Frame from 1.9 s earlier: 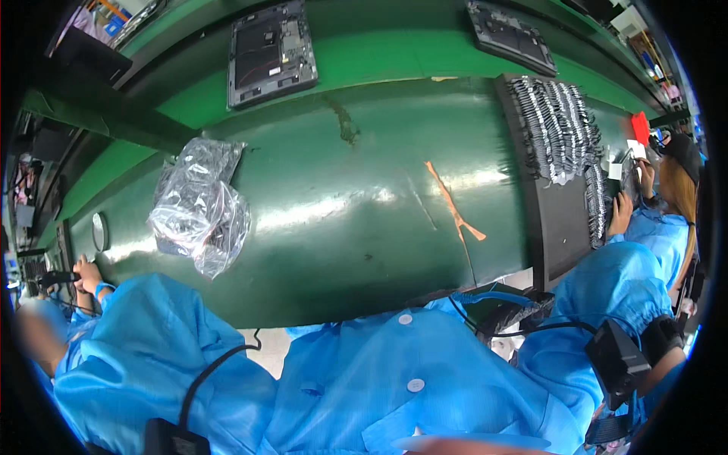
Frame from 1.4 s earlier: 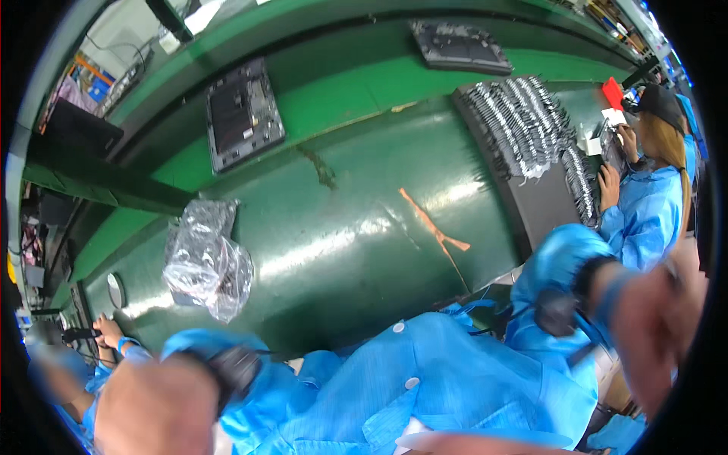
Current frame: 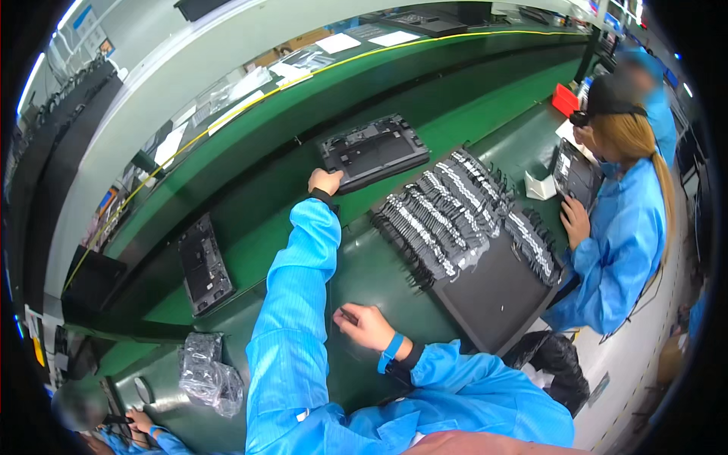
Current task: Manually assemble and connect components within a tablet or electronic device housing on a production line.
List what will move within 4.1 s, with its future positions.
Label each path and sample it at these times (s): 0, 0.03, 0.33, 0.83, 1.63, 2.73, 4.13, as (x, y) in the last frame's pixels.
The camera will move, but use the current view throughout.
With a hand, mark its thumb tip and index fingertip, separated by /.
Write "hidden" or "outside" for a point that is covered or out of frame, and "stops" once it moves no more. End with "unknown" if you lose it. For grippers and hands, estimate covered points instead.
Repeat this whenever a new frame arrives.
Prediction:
dark grey tablet housing: (373, 151) (386, 150) (363, 155) (306, 287) (344, 353) (325, 361) (325, 361)
black pry stick: (348, 316) (352, 315) (356, 312) (430, 317) hidden (387, 336) (378, 290)
flex cable with grey tab: hidden hidden hidden hidden (477, 246) (359, 356) (340, 286)
left hand: (345, 171)/(336, 174) (348, 172)/(339, 174) (321, 169)/(317, 169) (247, 279)/(252, 268) (294, 336)/(293, 316) (349, 360)/(350, 348) (340, 299)/(336, 281)
right hand: (340, 316)/(341, 314) (341, 318)/(342, 315) (342, 314)/(340, 314) (406, 313)/(403, 310) (477, 255)/(490, 242) (364, 352)/(362, 341) (364, 298)/(366, 292)

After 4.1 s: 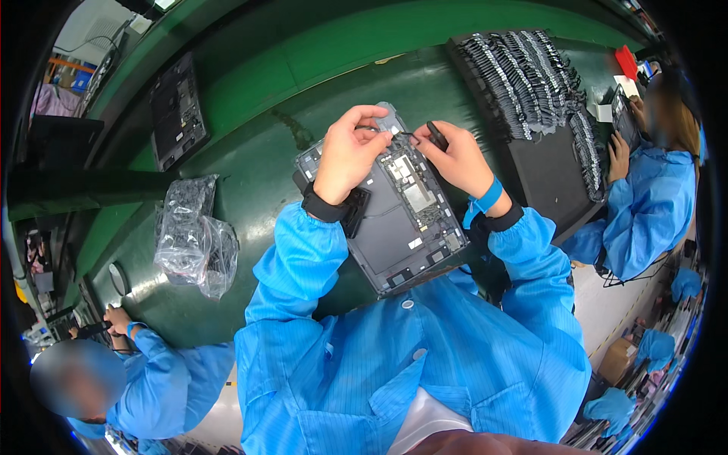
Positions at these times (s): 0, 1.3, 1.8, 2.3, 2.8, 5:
black pry stick: (437, 136) (454, 139) (450, 134) (448, 131) (449, 130) (430, 164)
left hand: (391, 137)/(386, 114) (401, 145)/(405, 141) stops
right hand: (419, 142)/(419, 136) (451, 126)/(441, 142) (434, 139)/(432, 135) (431, 136)/(431, 133) (431, 135)/(433, 133) (441, 178)/(431, 156)

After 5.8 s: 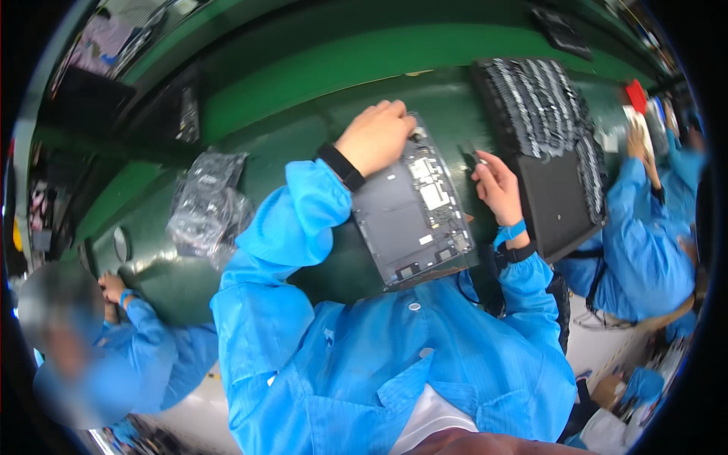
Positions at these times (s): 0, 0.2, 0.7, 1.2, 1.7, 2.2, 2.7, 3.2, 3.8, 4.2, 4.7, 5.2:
black pry stick: (470, 162) (484, 164) (480, 158) (474, 160) (420, 205) (428, 197) (447, 117) (420, 113) (426, 112) (451, 126) (437, 129) (438, 132)
small wired component: hidden hidden (239, 233) (302, 210) (381, 214) (395, 205) (397, 125) (405, 122) hidden hidden hidden hidden
left hand: (393, 136)/(405, 135) (370, 176)/(378, 170) (246, 234)/(241, 229) (297, 212)/(297, 199) (383, 223)/(381, 201) (387, 209)/(393, 207) (391, 125)/(389, 121) (393, 120)/(394, 112) stops
right hand: (478, 168)/(474, 155) (486, 167)/(482, 153) (484, 167)/(480, 154) (469, 168)/(465, 152) (400, 218)/(399, 210) (403, 205)/(399, 202) (437, 120)/(432, 110) (415, 119)/(420, 111) (418, 116)/(423, 109) (439, 125)/(437, 116) (431, 136)/(427, 123) (431, 135)/(428, 124)

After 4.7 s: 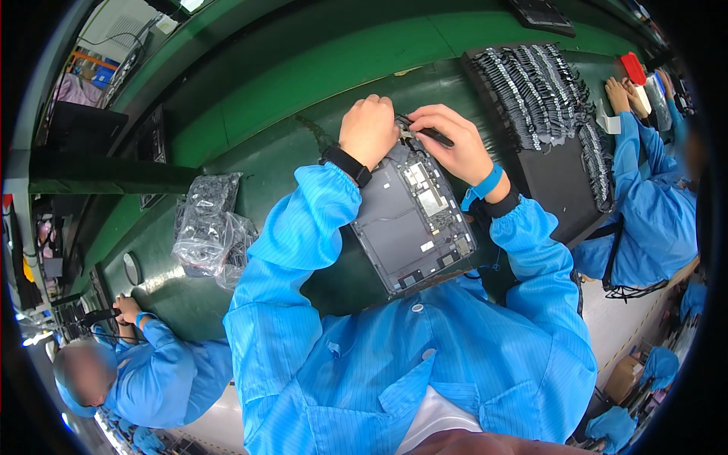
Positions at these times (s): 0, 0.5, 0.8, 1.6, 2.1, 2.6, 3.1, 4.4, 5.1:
black pry stick: (428, 131) (429, 134) (430, 133) (493, 133) (496, 139) (415, 202) (448, 162) (445, 144) (445, 144)
small wired component: hidden hidden hidden (201, 252) (192, 253) (379, 213) (420, 167) hidden hidden
left hand: (388, 125)/(383, 117) (386, 122)/(383, 118) (378, 126)/(381, 120) (200, 249)/(205, 251) (197, 256)/(195, 255) (361, 212)/(367, 208) (410, 172)/(410, 167) (400, 127)/(401, 123) (398, 120)/(402, 117)
right hand: (421, 138)/(416, 126) (422, 138)/(417, 127) (422, 139)/(415, 127) (491, 131)/(490, 119) (491, 135)/(490, 124) (398, 209)/(393, 196) (426, 172)/(425, 169) (434, 150)/(437, 149) (434, 149)/(437, 147)

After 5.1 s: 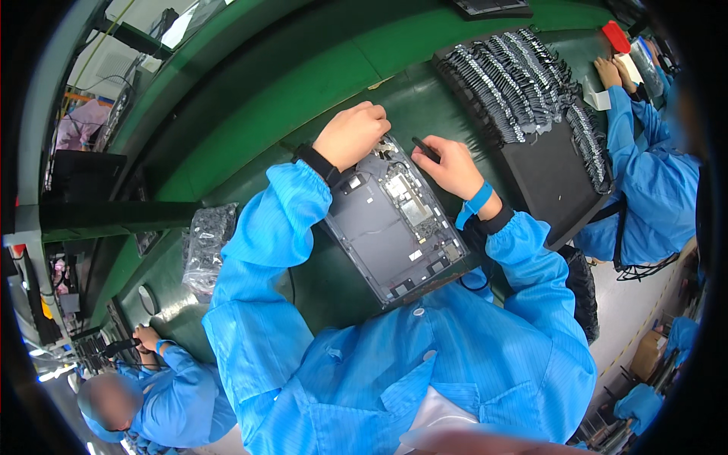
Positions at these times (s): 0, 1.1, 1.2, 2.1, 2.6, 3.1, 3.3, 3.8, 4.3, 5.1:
dark grey tablet housing: (391, 222) (391, 222) (391, 222) (391, 222) (391, 222) (391, 222) (391, 222) (391, 222) (391, 222) (340, 151)
black pry stick: (427, 150) (437, 146) (436, 145) (408, 148) (407, 148) (405, 149) (407, 149) (400, 153) (409, 129) hidden
flex cable with grey tab: (375, 166) (375, 166) (375, 166) (379, 149) (378, 146) (378, 145) (379, 144) (379, 143) (382, 141) hidden
left hand: (376, 134)/(380, 130) (367, 143)/(366, 137) (364, 144)/(363, 139) (374, 144)/(366, 139) (380, 162)/(371, 148) (377, 161)/(371, 144) (377, 160)/(370, 142) (377, 160)/(378, 146) (374, 160)/(374, 152) (308, 170)/(286, 147)
right hand: (416, 158)/(419, 154) (421, 153)/(425, 149) (422, 152)/(425, 148) (390, 163)/(396, 146) (395, 156)/(396, 142) (393, 154)/(395, 143) (393, 154)/(395, 143) (392, 156)/(394, 145) (390, 148)/(404, 140) (410, 175)/(412, 154)

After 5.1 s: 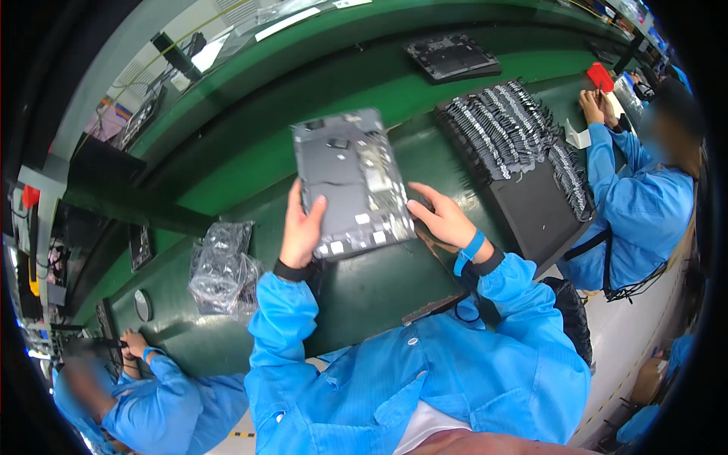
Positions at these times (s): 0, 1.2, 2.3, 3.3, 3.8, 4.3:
dark grey tablet housing: (351, 183) (268, 134) stops
left hand: (322, 197)/(303, 176) (423, 71)/(402, 76) (381, 119)/(384, 115) (273, 109)/(275, 95) (367, 165)/(370, 162) (393, 84)/(390, 92)
right hand: (410, 207)/(413, 190) (429, 220)/(427, 221) (430, 219)/(428, 221) (428, 219)/(427, 221) (429, 217)/(428, 219) (423, 222)/(424, 220)

